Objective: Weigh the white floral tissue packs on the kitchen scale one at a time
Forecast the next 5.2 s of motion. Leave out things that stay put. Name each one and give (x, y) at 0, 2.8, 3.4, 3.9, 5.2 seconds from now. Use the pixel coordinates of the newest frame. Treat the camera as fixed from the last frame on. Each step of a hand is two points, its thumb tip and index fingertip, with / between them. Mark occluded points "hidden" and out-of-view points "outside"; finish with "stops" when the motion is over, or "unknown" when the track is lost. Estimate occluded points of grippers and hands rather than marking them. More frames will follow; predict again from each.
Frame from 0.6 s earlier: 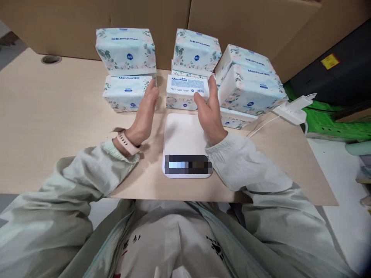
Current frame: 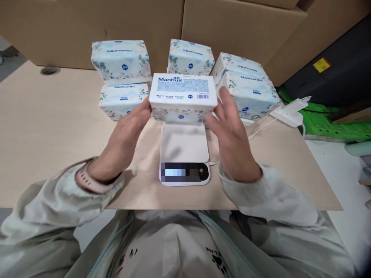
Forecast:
white floral tissue pack with barcode: (183, 97) (111, 82) stops
white floral tissue pack with blue logo: (191, 58) (191, 58) (190, 65) (189, 72) (189, 133)
left hand: (155, 113)/(165, 101) (156, 75)/(151, 54) unknown
right hand: (204, 119)/(217, 87) (200, 69)/(207, 65) unknown

